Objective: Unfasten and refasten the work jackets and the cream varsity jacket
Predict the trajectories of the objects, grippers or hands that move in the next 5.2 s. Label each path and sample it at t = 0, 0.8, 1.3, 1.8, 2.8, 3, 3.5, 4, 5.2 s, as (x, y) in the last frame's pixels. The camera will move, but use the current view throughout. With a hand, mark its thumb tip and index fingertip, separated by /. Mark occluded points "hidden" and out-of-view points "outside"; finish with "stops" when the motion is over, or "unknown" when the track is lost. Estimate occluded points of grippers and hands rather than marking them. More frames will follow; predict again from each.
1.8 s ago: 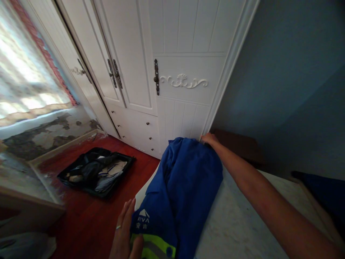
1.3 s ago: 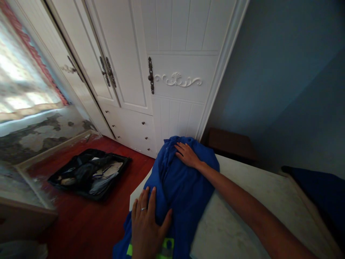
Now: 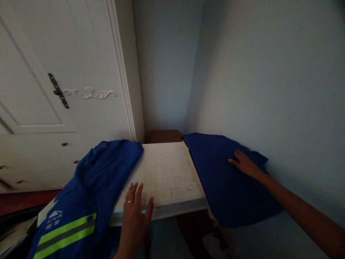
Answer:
blue work jacket with grey lining: (229, 180) (235, 175) (214, 172) (213, 180) (209, 178) (210, 181) (214, 182) (214, 183) (210, 184)
left hand: (150, 199)/(142, 185) (169, 198)/(166, 185) (159, 198)/(155, 187) (173, 184)/(167, 172) (151, 174)/(156, 180) (166, 180)/(164, 179) (168, 182)/(169, 181) (160, 180)/(162, 182) (148, 175)/(152, 177)

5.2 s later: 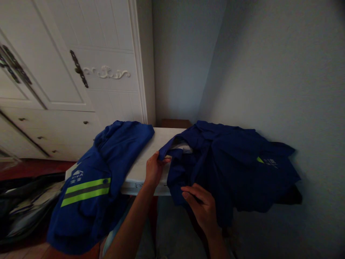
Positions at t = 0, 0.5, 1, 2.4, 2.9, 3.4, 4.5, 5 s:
blue work jacket with grey lining: (224, 165) (221, 170) (226, 168) (187, 196) (191, 201) (191, 207) (182, 213) (175, 207)
left hand: (158, 151)/(162, 154) (137, 161)/(141, 163) (193, 161)/(196, 153) unknown

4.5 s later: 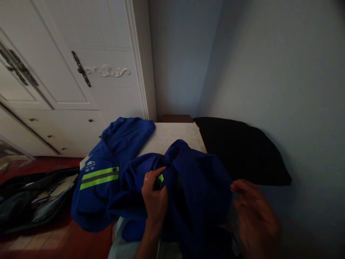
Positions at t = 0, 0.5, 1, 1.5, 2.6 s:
blue work jacket with grey lining: (181, 191) (174, 183) (165, 187) (167, 188) (168, 190)
left hand: (166, 176)/(166, 169) (161, 191)/(158, 178) (163, 187)/(163, 191) (164, 185)/(163, 189) (165, 185)/(159, 191)
right hand: (235, 198)/(237, 187) (164, 195)/(167, 175) (168, 184)/(159, 182) (169, 182)/(162, 187) (176, 176)/(176, 189)

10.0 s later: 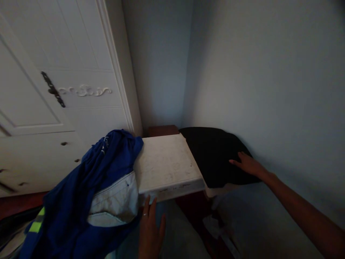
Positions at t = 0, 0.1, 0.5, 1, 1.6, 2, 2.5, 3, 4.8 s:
black shirt with white stripes: (217, 155) (217, 155) (219, 155) (218, 155) (194, 158) (193, 161) (193, 163) (192, 167) (191, 166)
left hand: (161, 212)/(156, 199) (163, 220)/(158, 207) (171, 243)/(165, 226) (165, 253)/(164, 242) (166, 248)/(165, 244) (155, 226)/(156, 219) (154, 204)/(151, 199) (164, 218)/(163, 215) (150, 149)/(145, 136)
right hand: (230, 160)/(235, 155) (233, 159)/(235, 156) (234, 154)/(235, 157) (239, 151)/(242, 149) (150, 195)/(149, 195) (172, 193)/(166, 175) outside (192, 217)/(187, 217) (207, 85)/(207, 89)

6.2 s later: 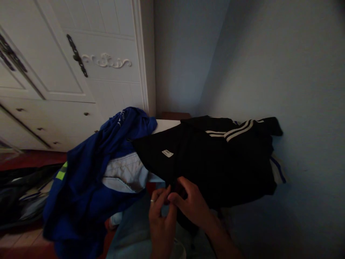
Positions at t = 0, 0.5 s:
left hand: (173, 196)/(172, 189) (164, 185)/(169, 186)
right hand: (167, 193)/(173, 192) (174, 179)/(173, 189)

